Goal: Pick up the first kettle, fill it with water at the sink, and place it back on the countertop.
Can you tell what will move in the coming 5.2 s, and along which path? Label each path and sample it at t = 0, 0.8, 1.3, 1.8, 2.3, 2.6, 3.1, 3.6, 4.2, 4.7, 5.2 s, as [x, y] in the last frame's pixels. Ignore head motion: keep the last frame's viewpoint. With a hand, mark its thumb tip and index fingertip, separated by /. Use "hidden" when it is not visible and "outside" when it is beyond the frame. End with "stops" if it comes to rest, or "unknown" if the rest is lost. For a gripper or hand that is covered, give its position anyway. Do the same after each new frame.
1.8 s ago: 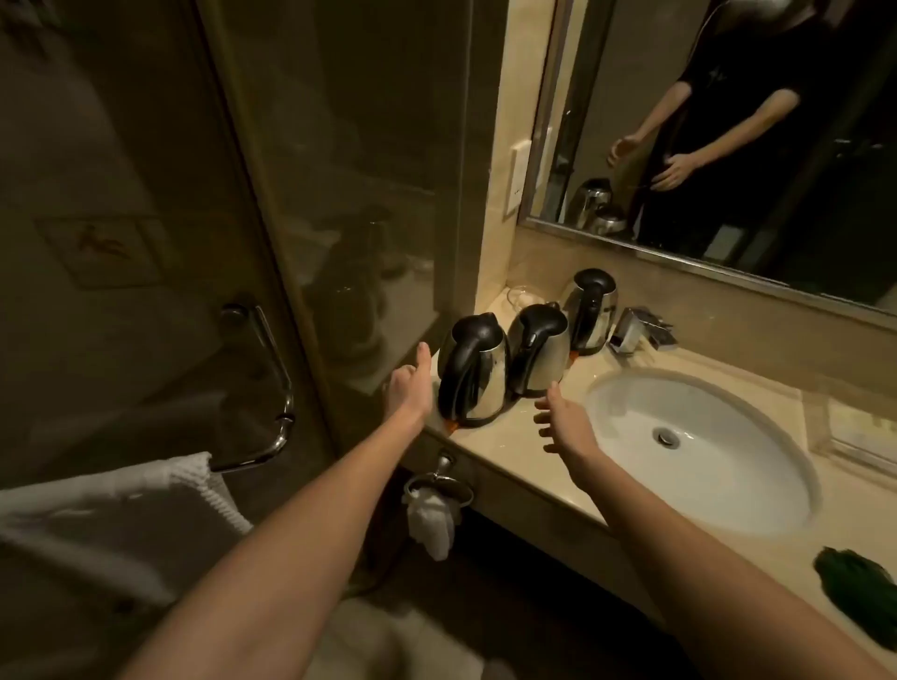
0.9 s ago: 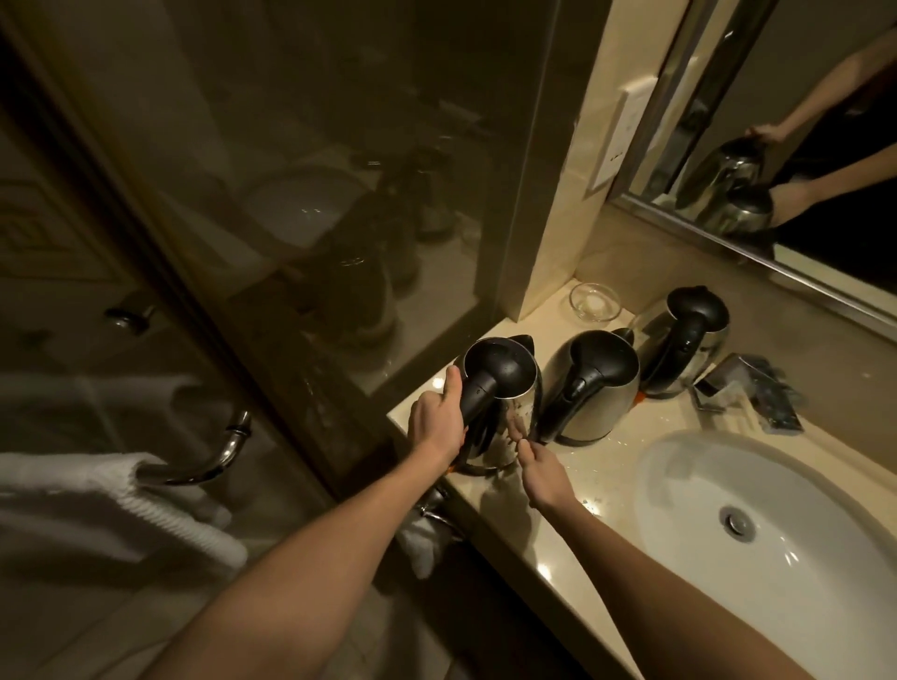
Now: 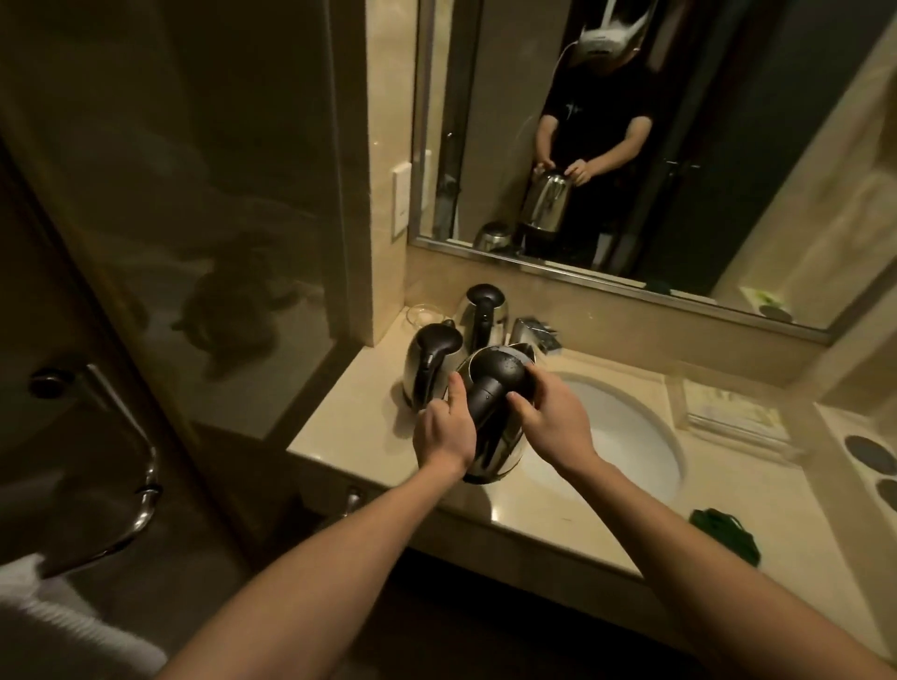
polished steel kettle: [492, 412] [597, 402] [567, 402] [564, 397] [554, 394] stops
left hand: [453, 369]/[472, 410] [557, 359]/[572, 403] [528, 366]/[539, 398] [531, 361]/[545, 399] [519, 370]/[536, 389] [519, 370]/[529, 383] [519, 365]/[528, 384] [520, 363]/[533, 387] stops
right hand: [508, 391]/[520, 361] [646, 363]/[631, 339] [618, 356]/[615, 340] [589, 363]/[578, 349] [574, 356]/[556, 334] [583, 356]/[558, 335] [587, 353]/[560, 333] [578, 359]/[561, 341] [564, 378]/[551, 364] [575, 378]/[552, 363] [571, 370]/[556, 362]

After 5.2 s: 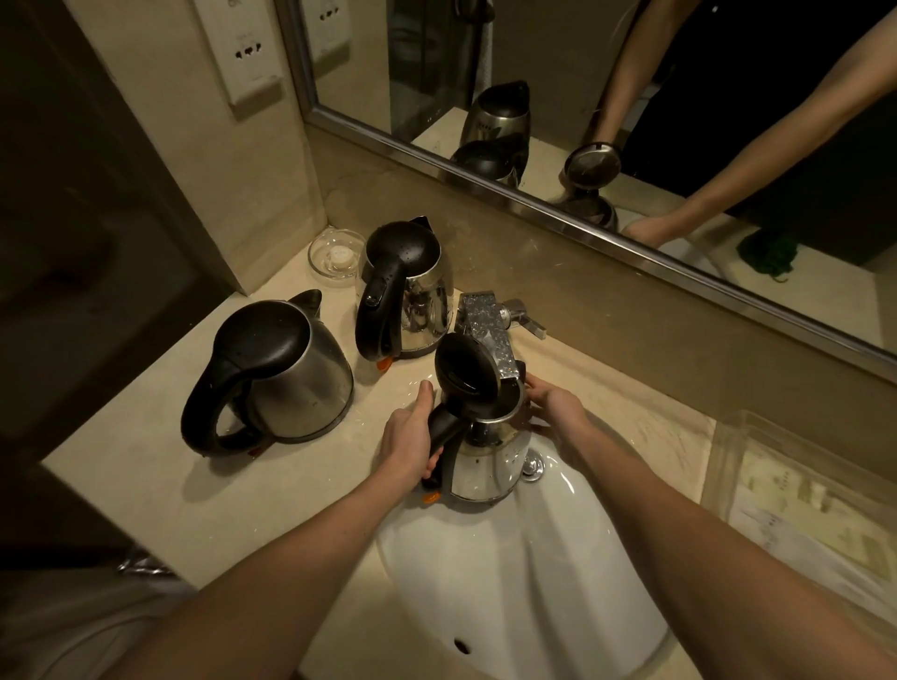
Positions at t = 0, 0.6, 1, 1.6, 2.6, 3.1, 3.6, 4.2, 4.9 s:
right hand: [526, 401]/[510, 376] [527, 388]/[514, 368] [529, 379]/[514, 368] stops

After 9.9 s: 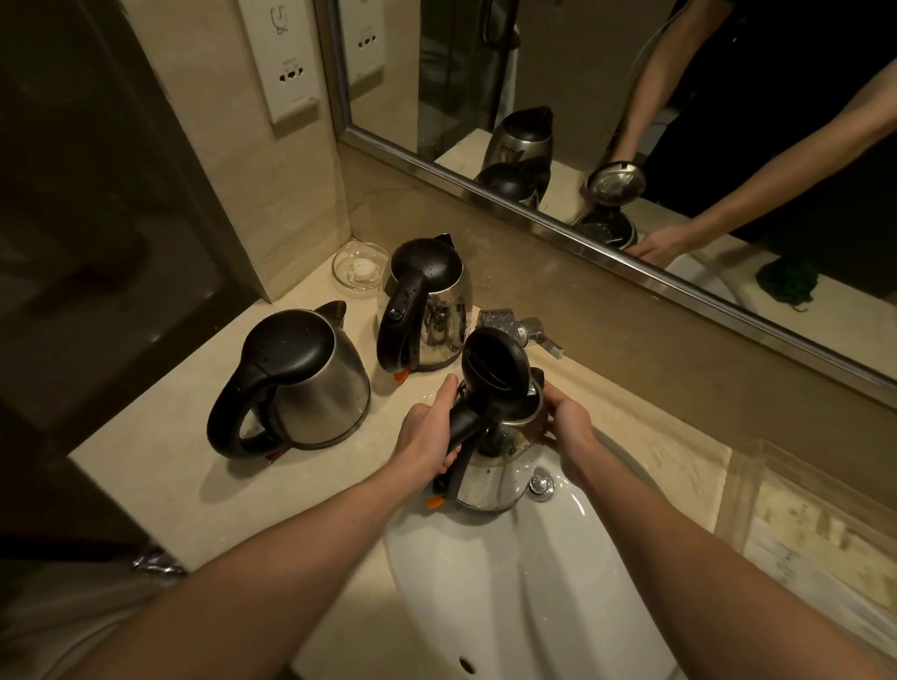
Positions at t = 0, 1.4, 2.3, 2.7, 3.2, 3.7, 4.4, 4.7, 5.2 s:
polished steel kettle: [498, 442] [496, 443] [494, 444] [493, 445] [494, 444] [494, 440] [494, 438] [493, 442] [486, 460]
left hand: [450, 375]/[457, 428] [448, 376]/[453, 428] [447, 379]/[454, 432] [446, 381]/[452, 432] [446, 377]/[452, 428] [448, 378]/[453, 431] [448, 378]/[452, 428] [447, 380]/[450, 430] [447, 396]/[455, 444]
right hand: [545, 391]/[525, 380] [543, 391]/[520, 381] [549, 381]/[525, 393] [548, 380]/[521, 393] [549, 379]/[524, 393] [563, 353]/[547, 359] [563, 339]/[543, 343] [558, 339]/[538, 342] [562, 336]/[546, 331]

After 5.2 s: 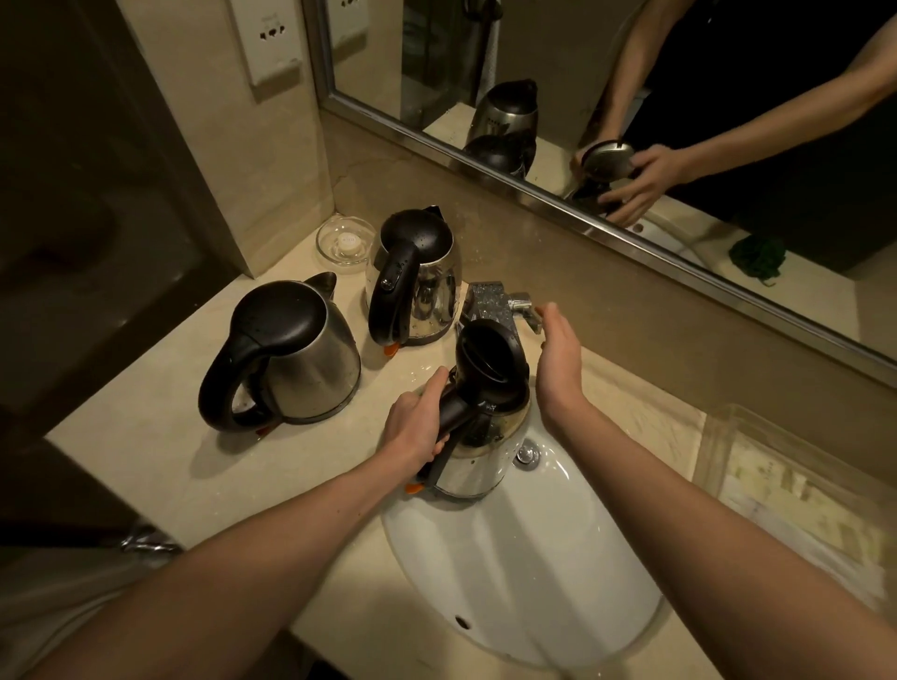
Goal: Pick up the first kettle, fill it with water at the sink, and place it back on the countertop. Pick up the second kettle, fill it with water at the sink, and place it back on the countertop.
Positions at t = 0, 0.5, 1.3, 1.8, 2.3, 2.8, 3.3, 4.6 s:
polished steel kettle: [479, 428] [482, 451] [469, 459] [403, 462] [209, 508] [87, 440] [140, 376] [121, 384]
left hand: [440, 366]/[449, 413] [443, 389]/[448, 436] [415, 395]/[416, 445] [308, 403]/[337, 450] outside/[68, 553] outside outside/[52, 389] [178, 348]/[197, 378]
right hand: [553, 306]/[536, 302] [556, 315]/[558, 317] [547, 372]/[514, 398] [474, 354]/[441, 381] [219, 362]/[217, 385] [57, 289]/[49, 326] [125, 242]/[127, 270] [335, 384]/[367, 360]

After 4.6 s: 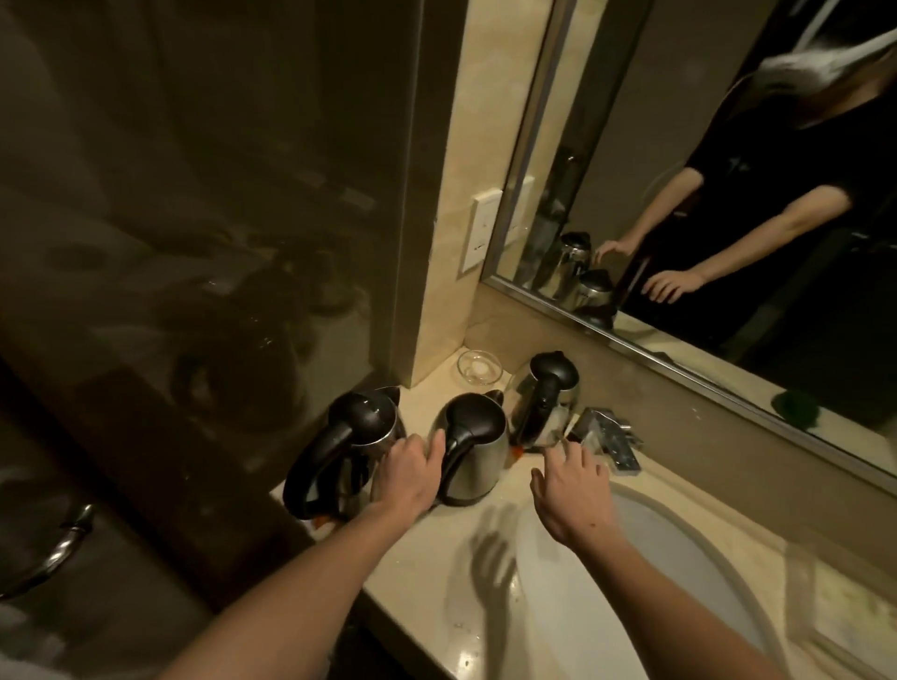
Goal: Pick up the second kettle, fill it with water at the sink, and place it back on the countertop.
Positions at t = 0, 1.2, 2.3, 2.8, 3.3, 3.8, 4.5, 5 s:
brushed steel kettle: [467, 447] [508, 486] [634, 588] [612, 559] [615, 532] [619, 519] stops
left hand: [440, 430]/[428, 454] [491, 422]/[487, 472] [586, 489]/[596, 555] [570, 475]/[586, 534] [566, 462]/[581, 518] [564, 457]/[586, 507] [569, 451]/[593, 504] [572, 451]/[594, 504]
right hand: [533, 466]/[545, 453] [587, 441]/[576, 454] [714, 505]/[673, 523] [681, 485]/[655, 512] [665, 454]/[632, 461] [662, 443]/[634, 446] [660, 439]/[635, 445] [658, 445]/[628, 459]

